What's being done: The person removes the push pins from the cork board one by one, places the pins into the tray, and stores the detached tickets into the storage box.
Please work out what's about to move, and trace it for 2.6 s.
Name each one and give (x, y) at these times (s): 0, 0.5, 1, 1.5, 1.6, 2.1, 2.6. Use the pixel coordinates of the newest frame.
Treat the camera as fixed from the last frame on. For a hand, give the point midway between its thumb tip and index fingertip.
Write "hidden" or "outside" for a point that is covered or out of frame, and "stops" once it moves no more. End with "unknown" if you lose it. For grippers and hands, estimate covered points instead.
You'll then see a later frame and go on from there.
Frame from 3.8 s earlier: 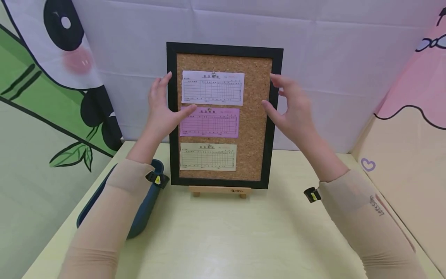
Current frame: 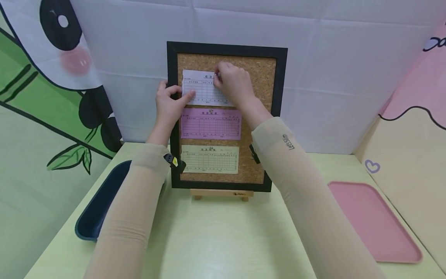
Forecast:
small metallic push pin: (217, 74) (216, 73) (216, 73) (217, 73) (217, 73) (221, 73) (237, 76)
right hand: (210, 74) (210, 74) (210, 74) (211, 73) (211, 73) (214, 74) (231, 76)

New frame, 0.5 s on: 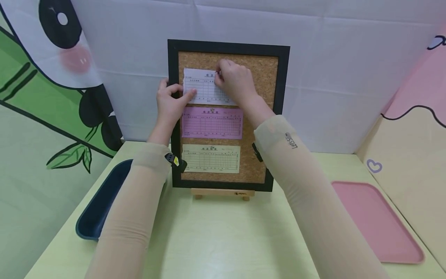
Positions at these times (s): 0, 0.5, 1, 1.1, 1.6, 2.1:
small metallic push pin: (217, 72) (218, 72) (218, 71) (218, 72) (222, 72) (238, 75)
right hand: (212, 73) (211, 73) (212, 72) (212, 71) (215, 72) (232, 75)

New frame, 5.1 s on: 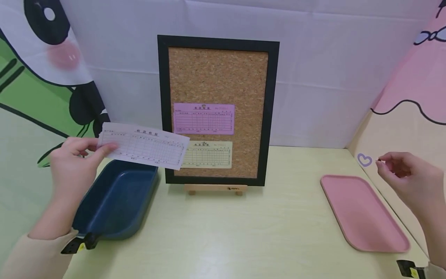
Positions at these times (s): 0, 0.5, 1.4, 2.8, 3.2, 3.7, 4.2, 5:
white paper ticket: hidden (130, 156) (115, 175) (116, 204) (116, 208) stops
small metallic push pin: (379, 160) (374, 170) (362, 181) (342, 204) stops
left hand: (107, 145) (91, 154) (87, 160) (110, 182) (114, 181) (120, 176) (126, 163) (138, 144)
right hand: (373, 163) (368, 174) (355, 185) (336, 203) (337, 205) (338, 204) (343, 194) (342, 178)

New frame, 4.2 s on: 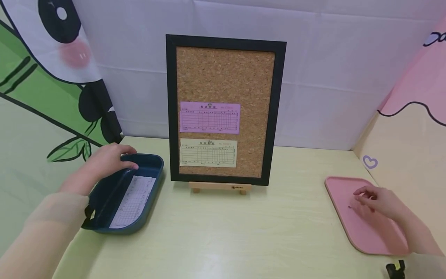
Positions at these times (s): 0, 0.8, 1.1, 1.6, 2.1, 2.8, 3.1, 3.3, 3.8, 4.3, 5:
left hand: (132, 160) (145, 141) (148, 138) (155, 136) (167, 135) (180, 130) (183, 126) (184, 123) (183, 118) (183, 111) (184, 108)
right hand: (348, 196) (347, 180) (346, 174) (334, 163) (314, 161) (282, 154) (271, 148) (264, 143) (245, 131) (227, 121) (213, 107)

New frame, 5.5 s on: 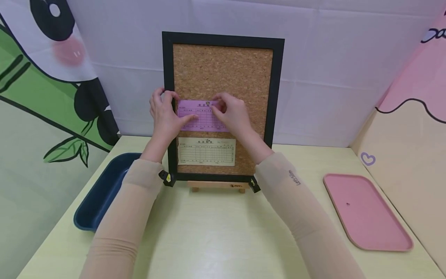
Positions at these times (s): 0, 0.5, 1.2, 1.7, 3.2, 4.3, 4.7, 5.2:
small metallic push pin: (208, 103) (208, 103) (207, 103) (207, 103) (207, 102) (219, 102) (231, 103) (245, 111)
left hand: (182, 108) (183, 109) (182, 109) (182, 109) (183, 109) (177, 107) (175, 107) (172, 109)
right hand: (206, 104) (203, 104) (202, 102) (202, 103) (203, 102) (214, 101) (227, 105) (242, 112)

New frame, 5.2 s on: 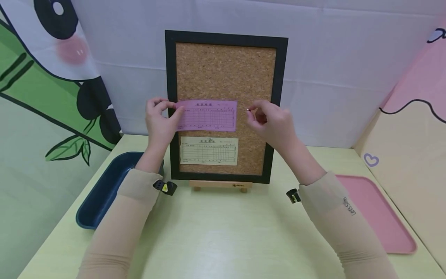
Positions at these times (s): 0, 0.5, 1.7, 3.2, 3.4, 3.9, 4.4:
pink paper ticket: (206, 115) (203, 119) (184, 146) (125, 164) (118, 166) (113, 174) (117, 180)
small metallic push pin: (248, 110) (270, 117) (345, 146) (374, 180) (373, 182) (371, 186) (365, 192)
left hand: (175, 108) (173, 110) (151, 132) (89, 148) (86, 149) (87, 153) (101, 160)
right hand: (244, 111) (267, 119) (342, 148) (369, 182) (368, 185) (367, 190) (361, 195)

